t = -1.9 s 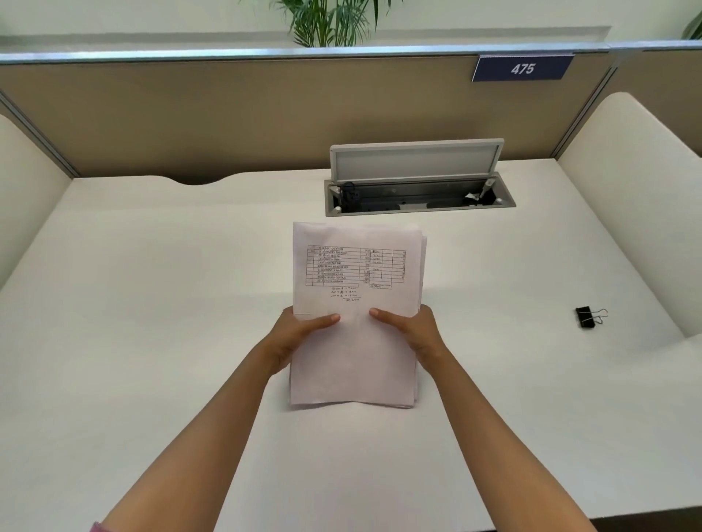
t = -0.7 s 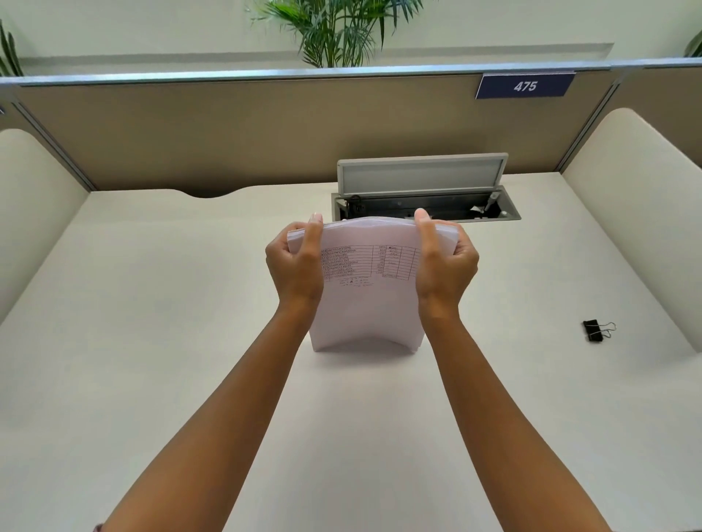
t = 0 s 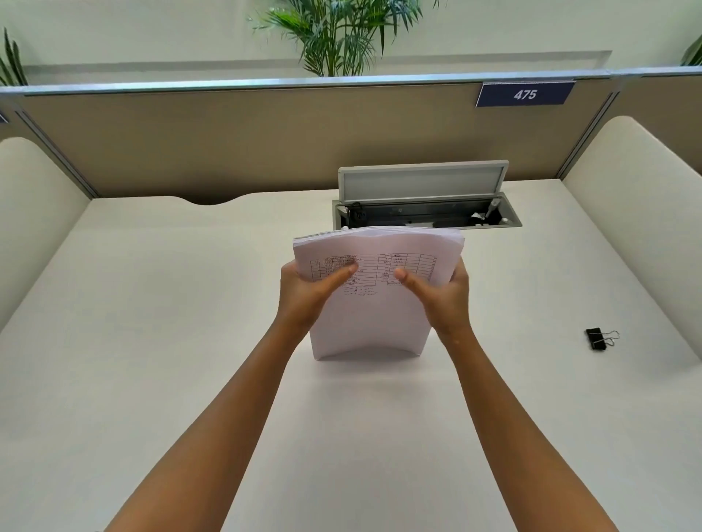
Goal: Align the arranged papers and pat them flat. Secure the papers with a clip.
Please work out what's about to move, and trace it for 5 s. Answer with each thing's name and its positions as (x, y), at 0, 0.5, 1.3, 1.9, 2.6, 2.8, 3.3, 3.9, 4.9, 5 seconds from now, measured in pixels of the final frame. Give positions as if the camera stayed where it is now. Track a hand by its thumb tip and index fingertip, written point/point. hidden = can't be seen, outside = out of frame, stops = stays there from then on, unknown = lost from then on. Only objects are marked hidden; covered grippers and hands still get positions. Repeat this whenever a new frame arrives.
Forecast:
stack of printed papers: (373, 294) (375, 289) (375, 298) (376, 303) (376, 306) (375, 307) (374, 348) (374, 365) stops
left hand: (354, 268)/(345, 254) (356, 278)/(346, 259) (358, 300)/(350, 275) (358, 317)/(350, 289) (359, 330)/(350, 299) (358, 335)/(351, 304) (360, 348)/(352, 336) (354, 361)/(325, 353) (437, 340)/(409, 317) (455, 339)/(429, 316)
right hand: (397, 270)/(419, 250) (395, 278)/(407, 256) (389, 314)/(401, 280) (390, 321)/(402, 291) (391, 329)/(402, 301) (389, 332)/(399, 306) (390, 345)/(396, 340) (394, 359)/(413, 353) (533, 345)/(561, 340) (559, 347)/(589, 343)

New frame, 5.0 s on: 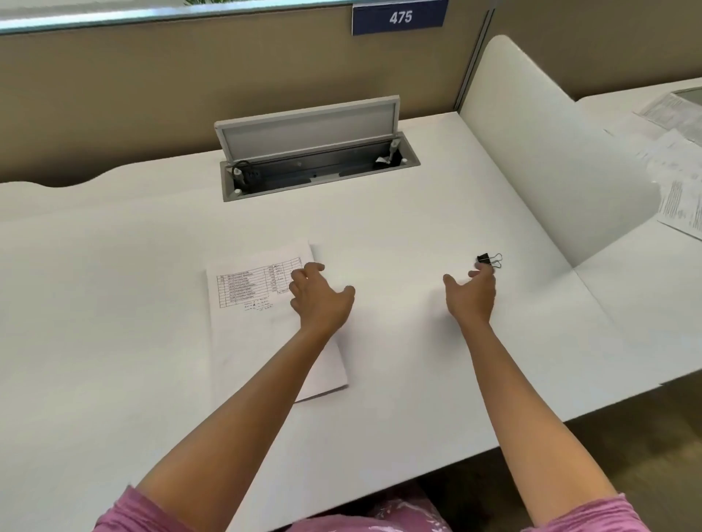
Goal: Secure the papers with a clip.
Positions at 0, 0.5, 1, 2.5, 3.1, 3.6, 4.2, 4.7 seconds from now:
black binder clip: (485, 261) (484, 261) (435, 254) (231, 245) (239, 261) (238, 258) (227, 253) (228, 246)
left hand: (347, 288)/(321, 270) (362, 286)/(344, 269) (358, 283)/(354, 272) (215, 279)/(198, 272) (216, 282)/(195, 286) (217, 276)/(213, 276) (219, 271)/(210, 274) (221, 276)/(215, 273)
right hand: (448, 277)/(475, 269) (492, 258)/(502, 260) (447, 249)/(446, 253) (250, 249)/(247, 247) (258, 261)/(254, 261) (259, 262)/(253, 259) (246, 260)/(259, 259) (241, 253)/(236, 239)

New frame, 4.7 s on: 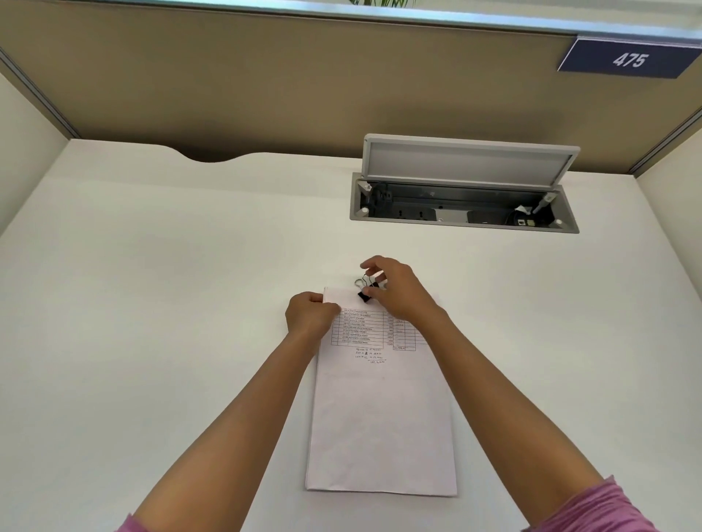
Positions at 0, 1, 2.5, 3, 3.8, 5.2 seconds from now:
stack of printed papers: (382, 386) (370, 393) (377, 368) (393, 303) (394, 314) (374, 364)
black binder clip: (369, 292) (400, 343) (513, 397) (513, 397) (513, 397) (485, 364)
left hand: (338, 309)/(333, 304) (334, 312)/(329, 302) (348, 328)/(347, 313) (363, 296)/(359, 285) (373, 322)/(362, 299) (336, 324)/(313, 310)
right hand: (366, 291)/(363, 272) (406, 332)/(407, 334) (419, 356)/(437, 335) (424, 314)/(436, 294) (413, 333)/(424, 312) (489, 356)/(495, 356)

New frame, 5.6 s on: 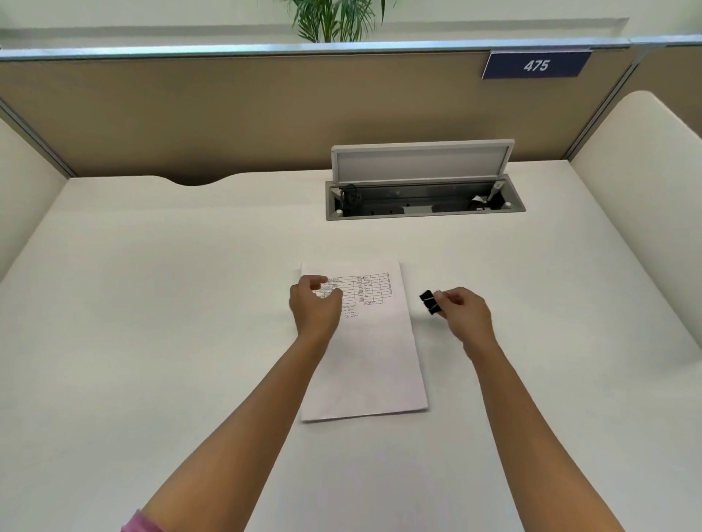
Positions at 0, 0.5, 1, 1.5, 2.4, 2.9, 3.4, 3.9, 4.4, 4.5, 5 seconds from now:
black binder clip: (430, 302) (339, 284) (316, 267) (330, 266) (330, 268) (330, 273) (326, 253) (321, 251) (324, 254) (324, 252) (326, 261)
left hand: (338, 289)/(330, 281) (340, 281)/(345, 279) (311, 264)/(316, 265) (309, 291)/(299, 295) (312, 281)/(312, 278) (309, 275)/(300, 276) (303, 273)/(306, 278) (302, 269)/(312, 274) stops
right hand: (432, 294)/(433, 301) (350, 283)/(347, 285) (333, 267)/(326, 267) (343, 273)/(344, 267) (340, 272)/(342, 267) (329, 269)/(338, 269) (336, 251)/(339, 245) (328, 250)/(329, 244) (329, 251)/(329, 245) (329, 250)/(329, 243) (329, 258)/(329, 251)

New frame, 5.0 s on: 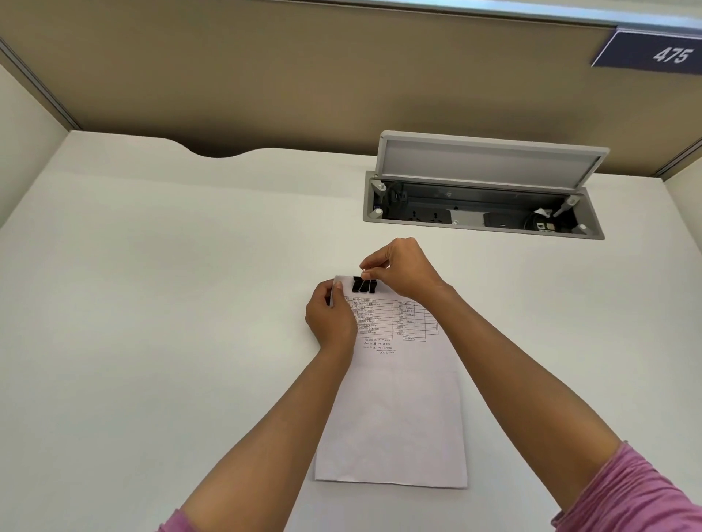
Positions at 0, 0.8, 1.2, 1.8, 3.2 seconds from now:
stack of printed papers: (393, 376) (391, 378) (383, 366) (362, 357) (301, 239)
black binder clip: (364, 284) (364, 284) (356, 274) (310, 267) (280, 176)
left hand: (332, 285)/(342, 286) (335, 284)/(344, 286) (325, 276)/(333, 276) (286, 275)/(296, 277) (257, 258)/(240, 233)
right hand: (365, 275)/(365, 265) (372, 268)/(377, 246) (431, 284)/(436, 285) (400, 353)/(401, 330) (338, 285)/(365, 255)

